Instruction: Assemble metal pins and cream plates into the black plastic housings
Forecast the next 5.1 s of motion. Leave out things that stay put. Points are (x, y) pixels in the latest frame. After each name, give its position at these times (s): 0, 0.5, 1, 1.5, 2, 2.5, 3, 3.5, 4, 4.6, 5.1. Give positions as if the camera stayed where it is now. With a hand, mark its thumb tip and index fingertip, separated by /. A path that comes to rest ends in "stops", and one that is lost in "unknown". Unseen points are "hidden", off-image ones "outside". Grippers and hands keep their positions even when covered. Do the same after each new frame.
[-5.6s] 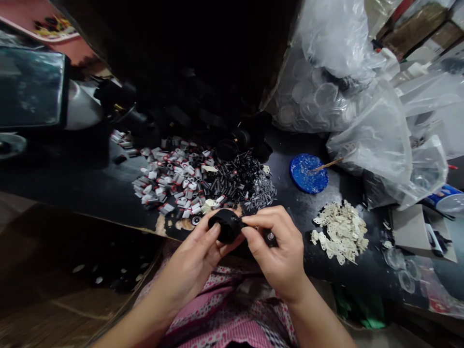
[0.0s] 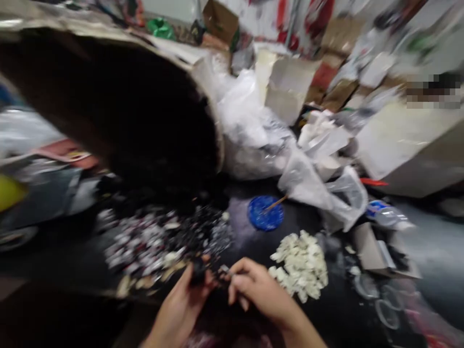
round black plastic housing: (198, 272) (165, 267) (165, 266) (169, 268) (175, 268) (184, 265) (195, 269) (199, 270) (187, 265) (182, 265) (188, 271)
small metal hand tool: hidden hidden hidden hidden (207, 275) (207, 274) (205, 280) (280, 261) (215, 283) (202, 289) (204, 288)
cream plate: hidden hidden hidden hidden hidden hidden hidden hidden (201, 278) (190, 279) (190, 275)
metal pin: hidden hidden hidden hidden (194, 268) (191, 271) (194, 270) (198, 269) (186, 265) (182, 265) hidden
left hand: (196, 258)/(205, 260) (161, 263)/(171, 262) (164, 260)/(172, 256) (167, 265)/(173, 257) (178, 265)/(184, 259) (180, 272)/(187, 259) (190, 282)/(195, 269) (192, 272)/(199, 262) (179, 271)/(191, 264) (177, 271)/(187, 262) (183, 279)/(191, 267)
right hand: (225, 279)/(226, 282) (214, 266)/(214, 271) (217, 258)/(213, 259) (215, 257)/(214, 261) (198, 270)/(196, 272) (195, 269)/(194, 275) (196, 272)/(197, 280) (274, 258)/(273, 254) (203, 278)/(202, 278) (193, 282)/(190, 287) (197, 279)/(190, 284)

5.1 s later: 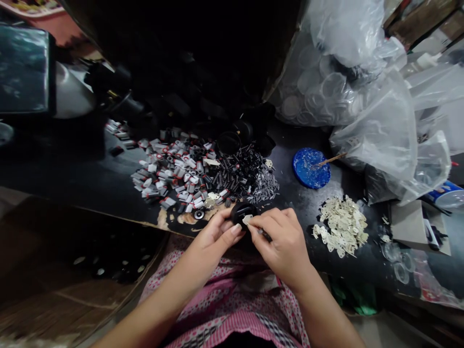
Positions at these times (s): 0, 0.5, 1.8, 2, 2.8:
round black plastic housing: hidden hidden (113, 99) (112, 99) (191, 200)
small metal hand tool: (265, 235) (267, 238) (246, 235) (246, 233) hidden
left hand: (243, 223)/(245, 210) (247, 229)/(244, 216) (137, 111)/(122, 86) (132, 108)/(115, 82) (180, 197)/(187, 188)
right hand: (256, 224)/(248, 228) (256, 229)/(247, 230) (229, 227)/(223, 232) (233, 227)/(225, 231) (225, 197)/(225, 190)

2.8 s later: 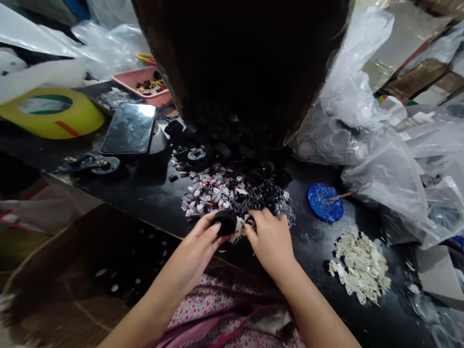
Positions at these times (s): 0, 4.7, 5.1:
round black plastic housing: (225, 222) (263, 241) (271, 238)
small grey and red component: hidden (336, 207) (301, 231)
left hand: (219, 219)/(223, 212) (265, 236)/(262, 229) (276, 234)/(274, 231)
right hand: (248, 222)/(248, 216) (337, 207)/(336, 209) (307, 229)/(305, 233)

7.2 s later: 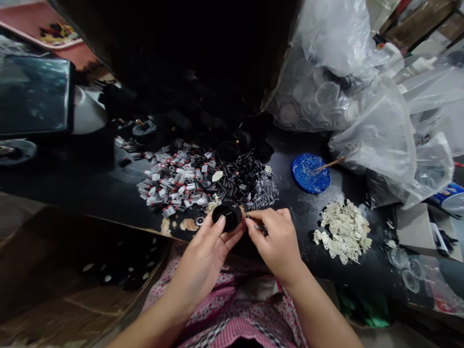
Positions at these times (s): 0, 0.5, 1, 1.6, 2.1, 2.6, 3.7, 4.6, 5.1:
round black plastic housing: (227, 217) (228, 218) (234, 230) (233, 235) (232, 234) (223, 229) hidden (226, 221) (243, 223)
small metal hand tool: (261, 227) (267, 231) (269, 235) (266, 244) (269, 238) (246, 233) (249, 222) (258, 229) (263, 234)
left hand: (227, 214)/(230, 207) (227, 215)/(232, 209) (227, 221)/(235, 214) (233, 224)/(240, 219) (232, 224)/(238, 221) (223, 218)/(228, 214) unknown
right hand: (249, 220)/(245, 219) (253, 222)/(248, 218) (249, 224)/(246, 226) (245, 237)/(242, 238) (247, 237)/(246, 230) (246, 245)/(238, 228) (241, 228)/(236, 229) (249, 226)/(246, 228) (253, 226)/(249, 231)

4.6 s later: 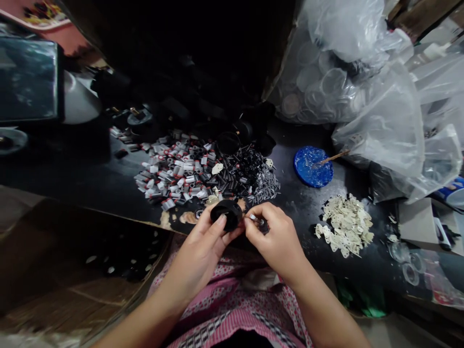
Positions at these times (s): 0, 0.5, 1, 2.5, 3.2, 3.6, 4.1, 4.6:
round black plastic housing: (226, 215) (244, 217) (246, 219) (248, 217) (243, 212) (250, 216) (252, 220) (228, 236)
small metal hand tool: (259, 222) (264, 227) (256, 227) (329, 229) (274, 233) (273, 243) (272, 241) (253, 248)
cream plate: hidden hidden hidden (313, 226) (256, 226) (257, 226) (256, 224) (234, 238)
left hand: (227, 212)/(230, 204) (244, 226)/(240, 209) (245, 227)/(244, 216) (243, 218)/(245, 208) (238, 214)/(241, 214) (245, 219)/(245, 211) (251, 228)/(248, 219) (225, 239)/(224, 232)
right hand: (249, 219)/(247, 221) (253, 220)/(250, 225) (251, 223)/(248, 226) (313, 226)/(315, 229) (261, 229)/(258, 227) (261, 233)/(257, 235) (262, 230)/(255, 233) (239, 247)/(235, 253)

